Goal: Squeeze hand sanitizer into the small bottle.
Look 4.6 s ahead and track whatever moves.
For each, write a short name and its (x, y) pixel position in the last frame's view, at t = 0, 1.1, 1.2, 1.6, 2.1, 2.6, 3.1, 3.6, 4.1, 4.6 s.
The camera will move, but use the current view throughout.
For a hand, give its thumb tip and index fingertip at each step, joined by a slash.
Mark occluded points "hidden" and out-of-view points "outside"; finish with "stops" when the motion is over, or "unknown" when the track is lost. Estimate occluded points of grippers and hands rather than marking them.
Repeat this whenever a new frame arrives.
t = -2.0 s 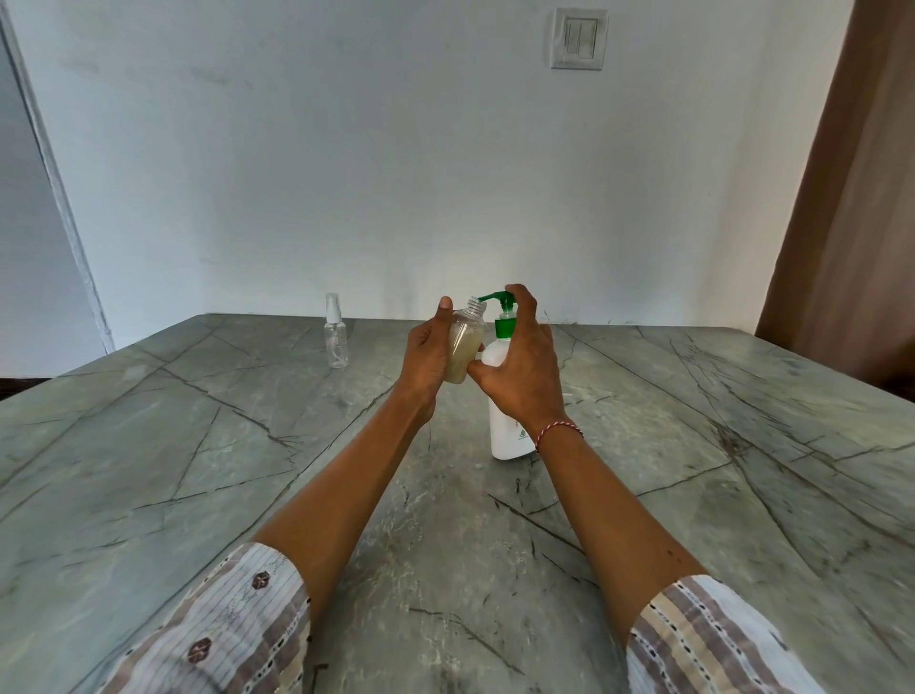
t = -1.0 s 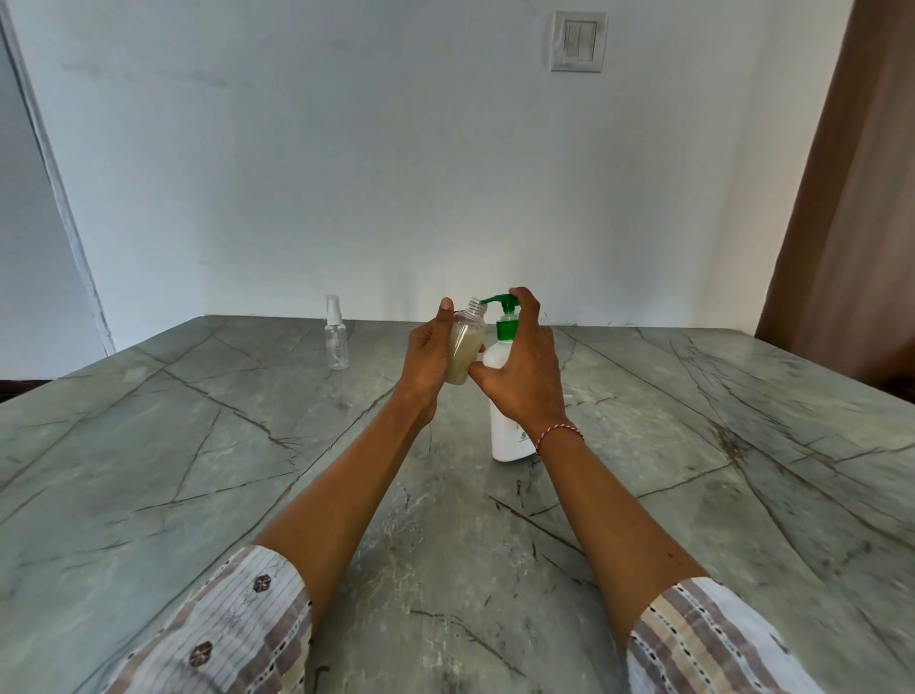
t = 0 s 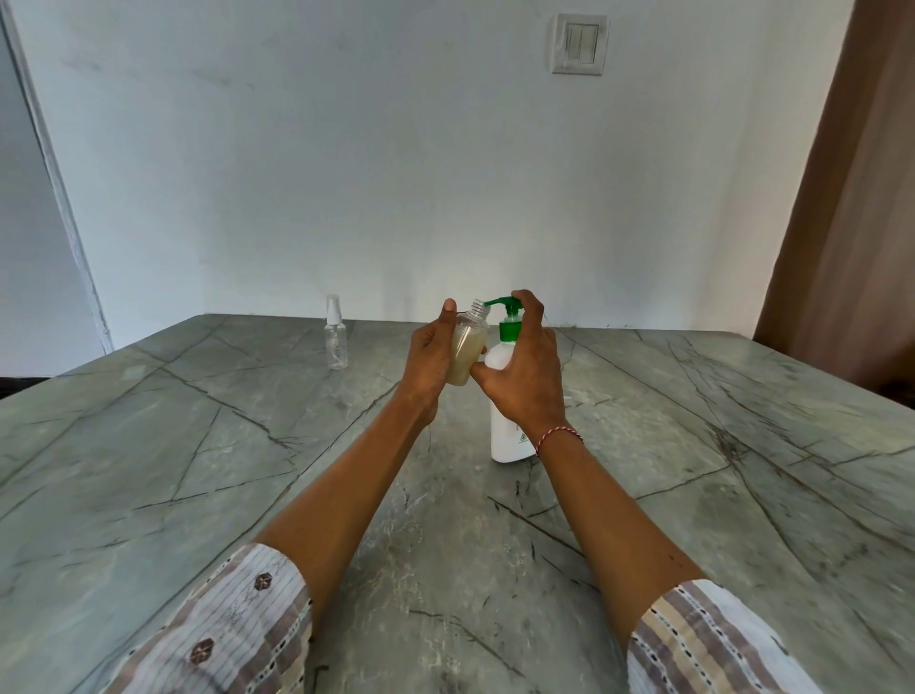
right hand: (462, 361)/(511, 295) (464, 361)/(520, 290) (465, 360)/(528, 284) (466, 361)/(518, 287) (464, 362)/(522, 285) (463, 362)/(509, 291) (460, 360)/(520, 283) (464, 361)/(511, 295) (458, 359)/(520, 281) (463, 361)/(511, 294)

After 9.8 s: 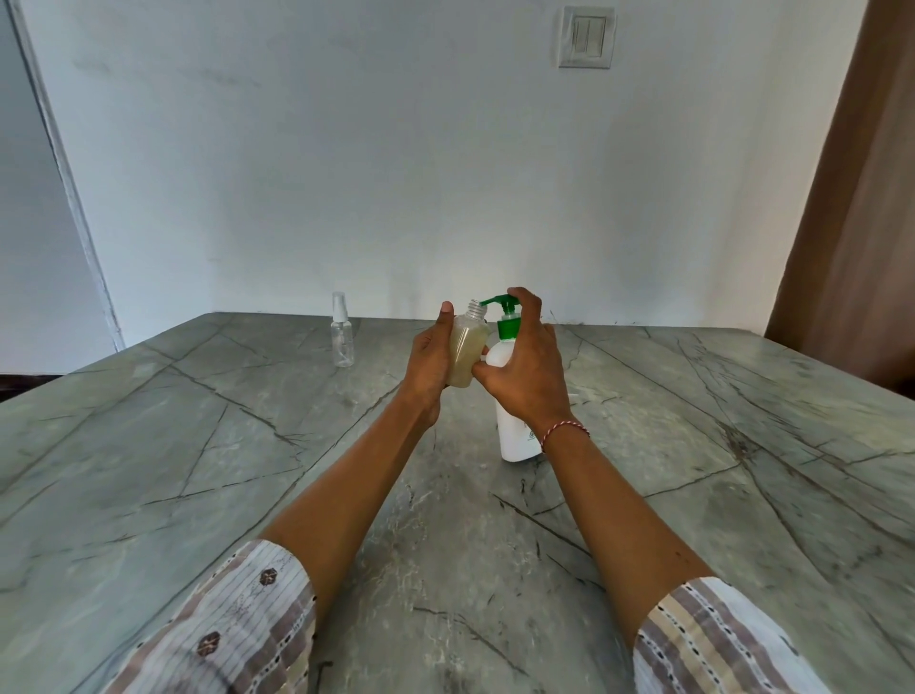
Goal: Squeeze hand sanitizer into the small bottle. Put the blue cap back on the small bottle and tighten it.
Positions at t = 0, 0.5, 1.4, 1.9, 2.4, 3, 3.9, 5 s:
small clear bottle with yellowish liquid: (467, 348) (472, 348) (473, 347) (471, 346) (471, 347) (469, 346) (455, 359) (414, 391)
white Dettol bottle with green pump: (516, 386) (520, 387) (519, 387) (518, 386) (517, 386) (514, 387) (550, 385) (562, 379)
left hand: (447, 303)/(477, 320) (453, 304)/(483, 321) (453, 301)/(485, 319) (449, 303)/(483, 321) (450, 303)/(477, 318) (446, 300)/(478, 317) (475, 352)/(470, 337) (436, 381)/(415, 365)
right hand: (464, 363)/(507, 292) (463, 356)/(522, 279) (467, 358)/(523, 281) (470, 357)/(518, 290) (465, 360)/(517, 282) (460, 362)/(510, 287) (518, 357)/(578, 281) (493, 394)/(502, 377)

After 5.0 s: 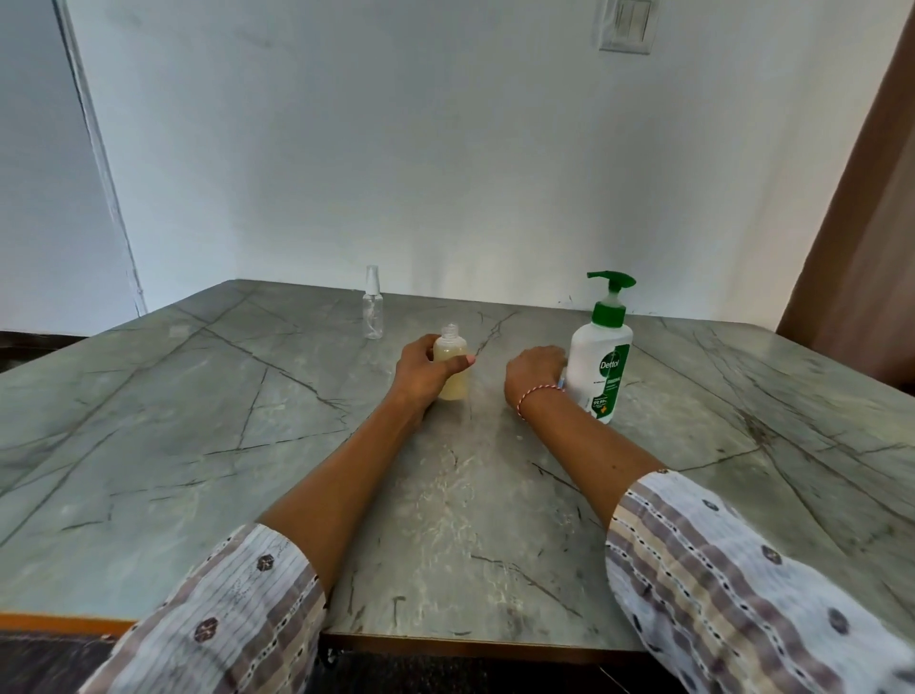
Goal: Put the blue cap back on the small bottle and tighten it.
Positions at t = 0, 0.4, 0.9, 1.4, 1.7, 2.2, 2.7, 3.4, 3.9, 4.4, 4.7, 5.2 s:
small clear bottle with yellowish liquid: (450, 365) (451, 372) (455, 374) stops
blue cap with dip tube: hidden hidden (507, 264) (482, 277) (458, 327) (459, 327) stops
left hand: (474, 355)/(451, 340) (470, 370)/(457, 353) (466, 376)/(452, 354) (467, 374)/(457, 352) (468, 376)/(460, 353) (470, 376)/(459, 354) (469, 376)/(460, 356) (473, 376)/(463, 350) (473, 377)/(462, 355) (473, 377)/(464, 358) (474, 377)/(466, 349) (471, 372)/(463, 358)
right hand: (524, 372)/(531, 356) (504, 356)/(501, 350) (496, 274)/(503, 255) (473, 282)/(474, 258) (458, 330)/(448, 318) (452, 333)/(452, 305) (452, 321)/(456, 310) (444, 335)/(458, 319) (442, 321)/(461, 303) (456, 333)/(456, 316) (445, 335)/(461, 333) (454, 336)/(455, 339)

